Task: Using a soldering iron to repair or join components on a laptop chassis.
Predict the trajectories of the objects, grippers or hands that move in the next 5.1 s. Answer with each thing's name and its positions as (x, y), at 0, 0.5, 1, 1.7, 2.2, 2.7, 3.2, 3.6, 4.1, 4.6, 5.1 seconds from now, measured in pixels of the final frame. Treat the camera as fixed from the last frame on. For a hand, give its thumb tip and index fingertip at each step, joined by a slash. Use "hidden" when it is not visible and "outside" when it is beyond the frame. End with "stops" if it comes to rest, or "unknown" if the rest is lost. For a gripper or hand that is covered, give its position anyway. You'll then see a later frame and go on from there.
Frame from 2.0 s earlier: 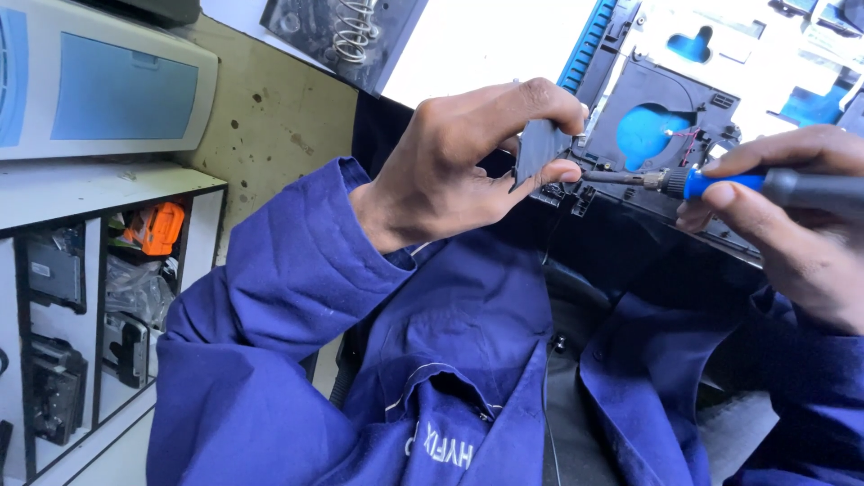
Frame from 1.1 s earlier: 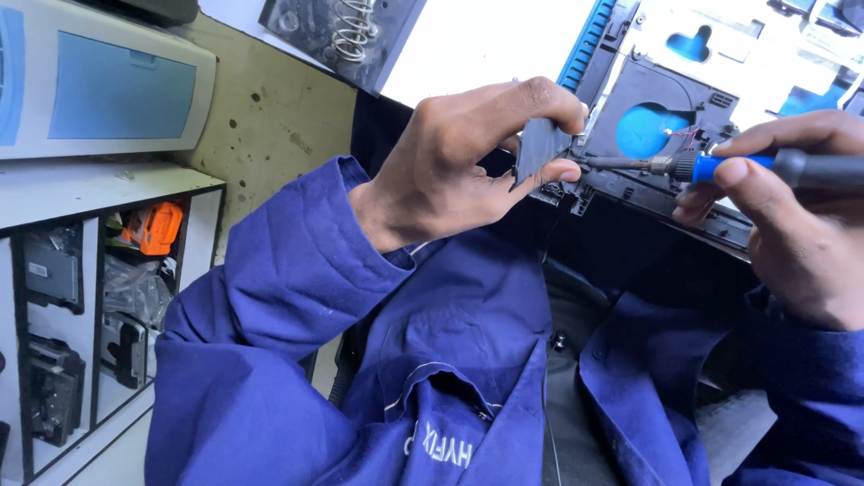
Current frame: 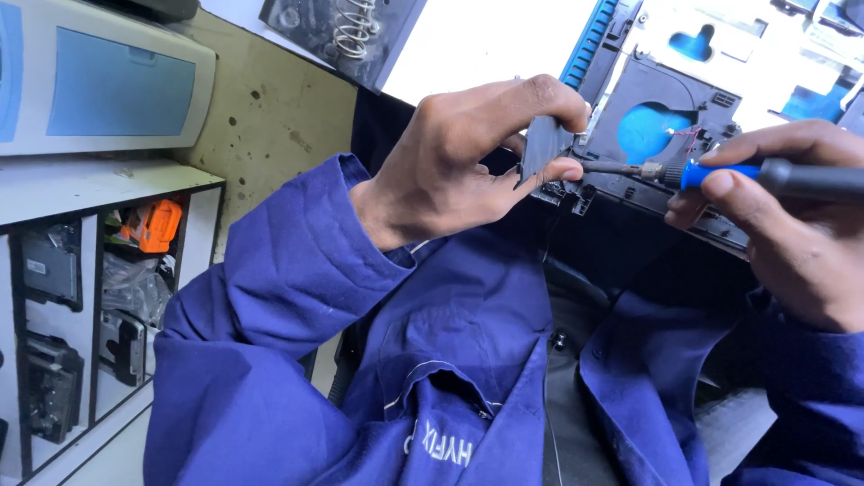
soldering iron with blue and grey handle: (715, 175) (720, 181) (718, 187) (713, 185) (789, 155) (737, 128) (723, 129) (719, 132) (724, 132) (729, 130) (717, 130)
right hand: (700, 171)/(708, 162) (710, 183)/(717, 167) (703, 186)/(710, 176) (697, 179)/(706, 169) (783, 179)/(793, 135) (736, 112)/(742, 111) (718, 106)/(724, 117) (710, 111)/(723, 124) (720, 113)/(720, 117) (732, 114)/(720, 119) (714, 115)/(713, 116)

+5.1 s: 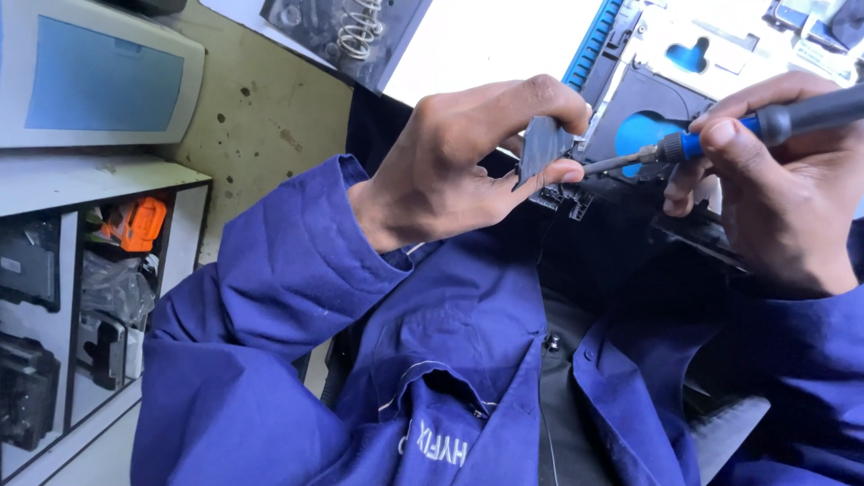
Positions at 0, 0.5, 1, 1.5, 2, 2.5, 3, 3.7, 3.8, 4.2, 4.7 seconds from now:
soldering iron with blue and grey handle: (713, 139) (721, 141) (712, 143) (710, 148) (713, 149) (711, 148) (723, 153) (714, 158) (713, 156) (720, 158) (728, 158)
right hand: (711, 124)/(708, 126) (721, 129)/(708, 129) (707, 129)/(703, 133) (707, 136)/(702, 142) (711, 135)/(705, 142) (704, 136)/(702, 139) (718, 145)/(710, 141) (707, 147)/(703, 148) (704, 147)/(706, 148) (708, 143)/(708, 146) (720, 148)/(714, 147)

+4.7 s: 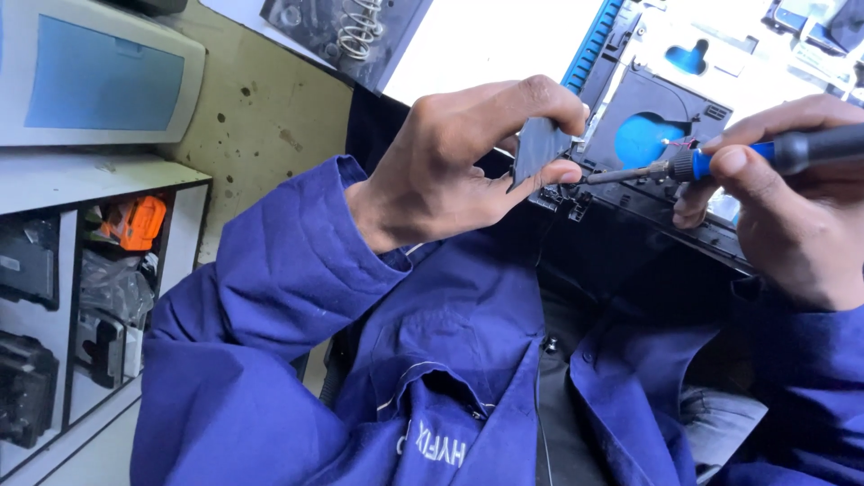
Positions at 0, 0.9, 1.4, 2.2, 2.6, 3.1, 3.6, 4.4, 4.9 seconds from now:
soldering iron with blue and grey handle: (726, 159) (720, 180) (718, 172) (715, 173) (725, 173) (716, 176) (724, 178) (701, 194) (703, 195)
right hand: (718, 149)/(712, 149) (693, 171)/(707, 170) (706, 159)/(712, 159) (703, 162)/(707, 158) (716, 169)/(728, 151) (702, 171)/(716, 159) (703, 177)/(729, 150) (677, 193)/(692, 176) (679, 191)/(695, 177)

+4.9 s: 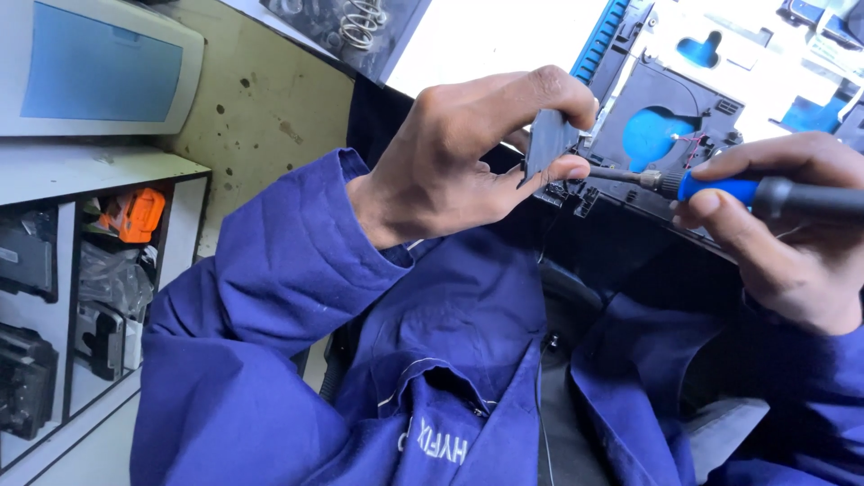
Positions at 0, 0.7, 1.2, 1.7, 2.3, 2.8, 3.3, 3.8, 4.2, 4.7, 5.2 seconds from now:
soldering iron with blue and grey handle: (713, 192) (703, 194) (710, 194) (708, 195) (707, 193) (712, 194) (705, 189) (714, 189) (722, 191) (756, 173) (720, 179)
right hand: (689, 187)/(706, 173) (677, 196)/(700, 178) (686, 190)/(714, 177) (684, 194)/(712, 174) (683, 192)/(710, 174) (690, 195)/(711, 176) (681, 193)/(706, 172) (691, 186)/(711, 173) (698, 201)/(727, 167) (774, 174)/(753, 162) (704, 194)/(724, 163)

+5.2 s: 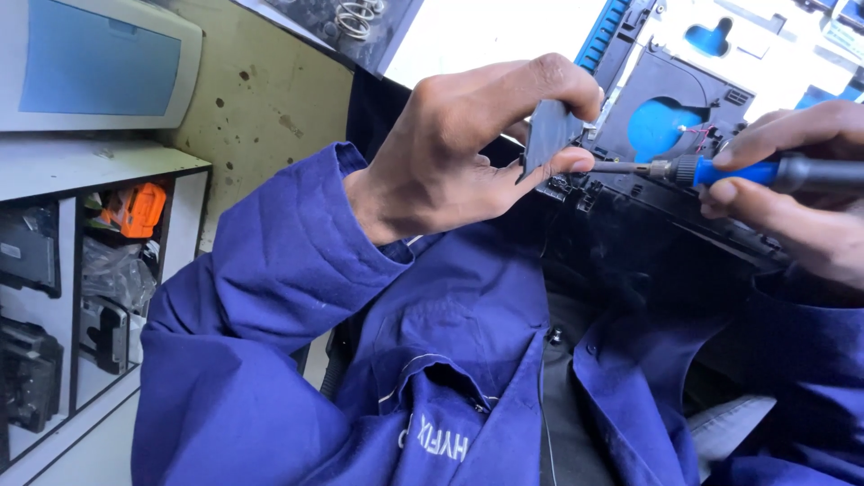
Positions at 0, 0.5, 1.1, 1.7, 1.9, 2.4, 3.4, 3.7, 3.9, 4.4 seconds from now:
soldering iron with blue and grey handle: (729, 171) (738, 161) (733, 154) (745, 155) (736, 161) (737, 163) (739, 152) stops
right hand: (712, 187)/(733, 155) (732, 165)/(748, 139) (723, 157)/(737, 139) (737, 159)/(747, 138) (718, 168)/(734, 149) (724, 167)/(735, 145) (724, 150)/(736, 137) (736, 152)/(749, 130) (725, 152)/(741, 138) (728, 154)/(740, 140)

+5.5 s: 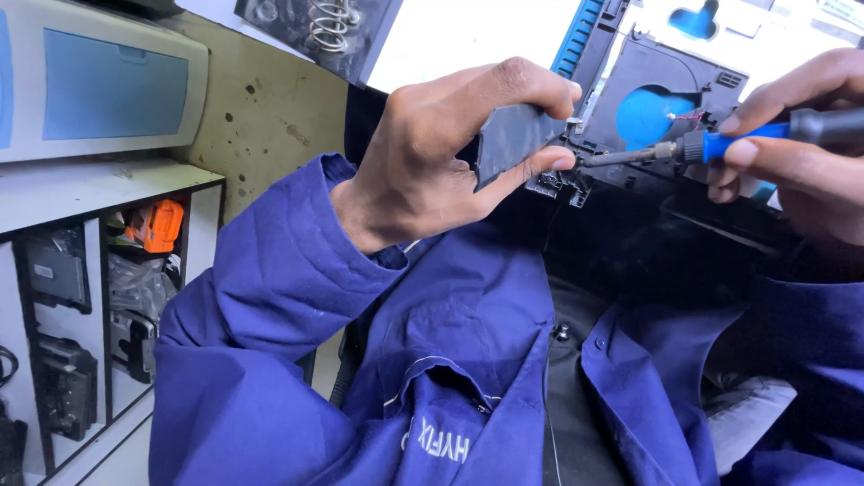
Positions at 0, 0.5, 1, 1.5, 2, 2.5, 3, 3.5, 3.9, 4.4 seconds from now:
soldering iron with blue and grey handle: (737, 140) (730, 142) (728, 134) (737, 130) (730, 133) (732, 134) (718, 134) (721, 136) (735, 134) (724, 131)
right hand: (727, 144)/(736, 122) (715, 146)/(724, 127) (717, 137)/(723, 120) (733, 135)/(744, 110) (720, 133)/(728, 118) (721, 134)/(727, 118) (710, 142)/(714, 121) (713, 140)/(718, 121) (732, 140)/(731, 124) (715, 137)/(725, 113)

